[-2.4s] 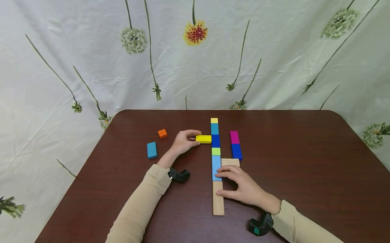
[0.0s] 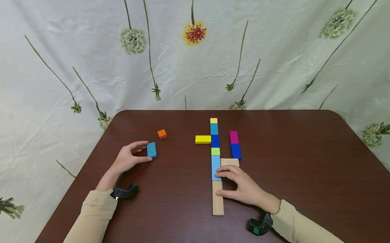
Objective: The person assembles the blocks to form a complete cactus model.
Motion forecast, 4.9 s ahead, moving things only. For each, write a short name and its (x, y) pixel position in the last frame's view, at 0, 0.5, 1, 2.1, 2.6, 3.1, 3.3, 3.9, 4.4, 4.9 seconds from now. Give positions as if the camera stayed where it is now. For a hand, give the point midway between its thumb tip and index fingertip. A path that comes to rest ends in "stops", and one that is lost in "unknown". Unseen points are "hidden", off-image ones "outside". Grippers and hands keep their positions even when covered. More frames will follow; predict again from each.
teal rectangular block: (152, 150) (163, 143) (184, 134) (194, 128) (194, 129) (196, 129) stops
left hand: (143, 149) (154, 143) (174, 134) (185, 127) (184, 127) (186, 129) (187, 129) (188, 130) (188, 129) (173, 120)

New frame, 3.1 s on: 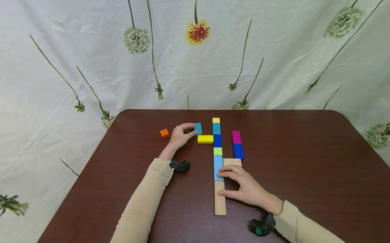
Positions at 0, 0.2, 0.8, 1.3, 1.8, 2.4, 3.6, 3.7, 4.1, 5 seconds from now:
small orange cube: (165, 134) (165, 134) (165, 134) (165, 134) (165, 134) (165, 134) (168, 130) (169, 129) (177, 124) (196, 118)
left hand: (189, 128) (190, 129) (191, 129) (190, 128) (175, 120) (154, 125) (158, 129) (160, 128) (168, 123) (186, 118)

